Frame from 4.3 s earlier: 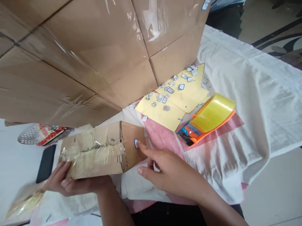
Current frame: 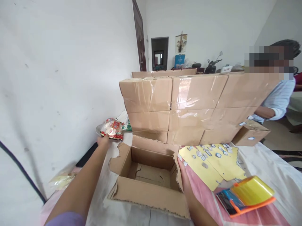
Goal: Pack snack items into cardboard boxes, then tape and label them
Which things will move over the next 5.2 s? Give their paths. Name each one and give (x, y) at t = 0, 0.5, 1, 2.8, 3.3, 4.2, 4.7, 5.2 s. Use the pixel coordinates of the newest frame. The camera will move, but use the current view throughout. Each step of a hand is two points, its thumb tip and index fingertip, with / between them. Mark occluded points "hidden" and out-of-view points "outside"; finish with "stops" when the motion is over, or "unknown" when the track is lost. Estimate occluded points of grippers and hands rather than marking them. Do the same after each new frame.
long cardboard box: hidden (144, 182) (140, 183) (163, 196) (160, 200) (162, 206) (160, 202) (160, 202)
orange tape dispenser with yellow tape: (246, 196) (246, 196) (246, 196) (246, 196) (246, 196) (245, 205) (258, 221) outside

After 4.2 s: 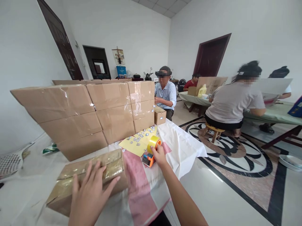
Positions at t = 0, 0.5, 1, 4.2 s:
orange tape dispenser with yellow tape: (151, 151) (154, 154) (153, 158) (136, 138)
left hand: (115, 177)/(107, 169) (157, 161)/(152, 156) (152, 163)/(151, 165) unknown
right hand: (151, 147)/(151, 149) (157, 145)/(155, 147) (156, 148)/(151, 153) (112, 160)/(117, 163)

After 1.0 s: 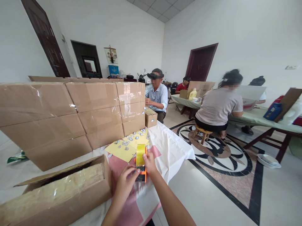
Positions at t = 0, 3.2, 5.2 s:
orange tape dispenser with yellow tape: (141, 163) (117, 144) (117, 144)
right hand: (144, 153)/(139, 157) (86, 171)/(92, 174) (88, 146)/(99, 143)

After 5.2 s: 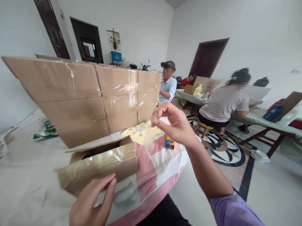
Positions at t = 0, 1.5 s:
strip of clear tape: (142, 143) (118, 138)
right hand: (154, 121)/(161, 119) (122, 137)/(120, 133)

